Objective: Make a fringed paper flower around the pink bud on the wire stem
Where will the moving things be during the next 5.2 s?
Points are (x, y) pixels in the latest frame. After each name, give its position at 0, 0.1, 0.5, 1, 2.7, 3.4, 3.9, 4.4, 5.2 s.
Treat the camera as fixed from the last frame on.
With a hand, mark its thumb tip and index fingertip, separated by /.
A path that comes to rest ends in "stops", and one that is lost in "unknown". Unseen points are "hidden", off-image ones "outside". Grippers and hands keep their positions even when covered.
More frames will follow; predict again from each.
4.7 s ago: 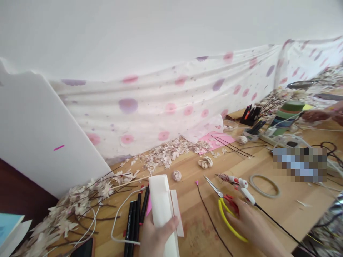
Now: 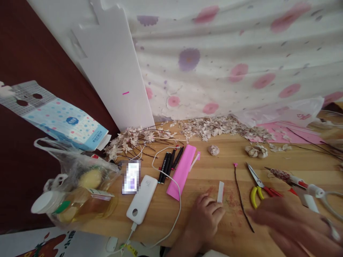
yellow and red scissors: (261, 187) (261, 187) (261, 187) (261, 187) (276, 219) (254, 215) (254, 214) (254, 218) (261, 221)
narrow white paper strip: (221, 191) (221, 191) (221, 191) (221, 192) (223, 166) (224, 164) (226, 164) (227, 166) (237, 175)
left hand: (220, 211)/(229, 212) (216, 209)/(225, 211) (214, 210)/(216, 200) (212, 197)/(211, 197) (224, 167)/(218, 170) (225, 166)/(221, 172) (229, 165)/(224, 173) (229, 166)/(226, 175) (238, 175)/(232, 185)

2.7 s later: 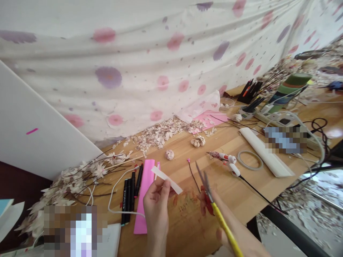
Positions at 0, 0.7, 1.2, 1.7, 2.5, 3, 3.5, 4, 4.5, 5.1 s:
yellow and red scissors: (214, 205) (196, 219) (194, 221) (198, 220) (203, 220) (205, 219) (203, 216) (201, 213) stops
narrow white paper strip: (167, 180) (163, 182) (162, 183) (164, 183) (175, 188) (176, 187) (178, 188) (180, 189) (178, 189) (181, 191)
left hand: (168, 180)/(169, 181) (165, 182)/(168, 186) (166, 181)/(167, 188) (167, 182)/(169, 190) (177, 186)/(177, 196) (178, 185)/(178, 195) (180, 186)/(180, 196) (182, 186)/(183, 196) (180, 185)/(181, 197) (183, 188)/(183, 200)
right hand: (211, 233)/(197, 192) outside/(182, 206) outside/(183, 213) outside/(195, 223) outside/(200, 224) (195, 249)/(205, 225) (213, 254)/(201, 222) (209, 246)/(196, 218) (191, 230)/(203, 223) (210, 243)/(195, 217)

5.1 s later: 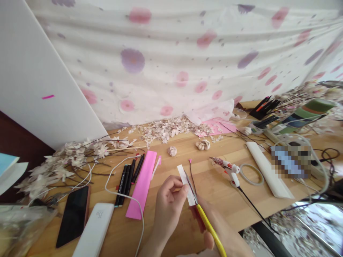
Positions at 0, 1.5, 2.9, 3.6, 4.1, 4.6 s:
yellow and red scissors: (199, 208) (221, 193) (217, 189) (238, 198) (192, 208) (198, 208)
narrow white paper strip: (186, 185) (172, 183) (164, 193) (168, 193) (176, 204) (178, 198)
left hand: (188, 183)/(185, 194) (174, 183)/(173, 187) (161, 193)/(159, 192) (159, 184)/(159, 186) (173, 194)/(168, 190) (182, 197)/(177, 198)
right hand: (208, 239)/(190, 214) (215, 194)/(218, 193) (215, 190)/(209, 188) (221, 197)/(229, 205) (176, 216)/(186, 212) (182, 205)/(192, 209)

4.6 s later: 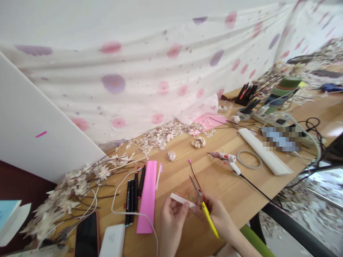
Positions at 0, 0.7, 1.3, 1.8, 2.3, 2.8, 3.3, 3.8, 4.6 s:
yellow and red scissors: (204, 206) (202, 215) (200, 218) (202, 217) (204, 216) (207, 214) (206, 212) (209, 215) (206, 212)
narrow white paper strip: (183, 201) (164, 189) (169, 188) (171, 188) (171, 187) (171, 186) (177, 189) (179, 190) (180, 193)
left hand: (186, 199)/(183, 201) (168, 188)/(170, 191) (175, 190)/(174, 193) (178, 190)/(176, 193) (175, 188)/(174, 192) (174, 186)/(173, 191) (182, 191)/(180, 196) (182, 192)/(181, 197) (179, 192)/(179, 195)
right hand: (188, 208)/(200, 209) (201, 240)/(190, 202) (203, 256)/(188, 213) (205, 252)/(193, 219) (197, 244)/(207, 221) (192, 234)/(215, 219) (193, 232)/(211, 215) (195, 233)/(215, 219) (193, 237)/(212, 216)

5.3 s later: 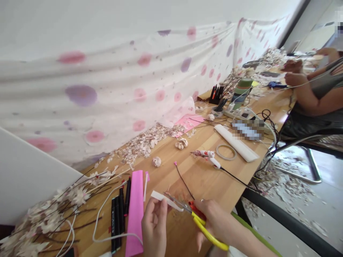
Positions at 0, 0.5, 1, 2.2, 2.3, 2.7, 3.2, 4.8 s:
yellow and red scissors: (196, 216) (216, 191) (210, 177) stops
narrow white paper strip: (167, 201) (165, 200) (172, 212) stops
left hand: (166, 199)/(167, 201) (162, 199)/(165, 203) (165, 196)/(161, 197) (168, 195)/(171, 196) (167, 195)/(170, 195) (166, 194)/(171, 198) (176, 201)/(180, 202) unknown
right hand: (185, 242)/(204, 218) (215, 177)/(208, 205) (210, 182)/(209, 179) (212, 181)/(209, 174) (211, 181)/(209, 174) (213, 183)/(209, 178) (177, 193)/(176, 212) unknown

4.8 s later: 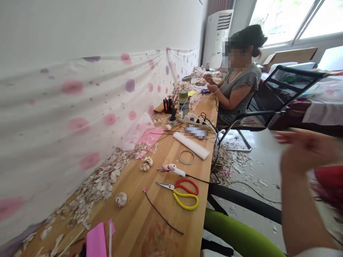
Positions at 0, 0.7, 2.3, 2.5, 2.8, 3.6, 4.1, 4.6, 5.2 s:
long folded pink paper: (97, 241) (97, 241) (97, 241) outside outside outside stops

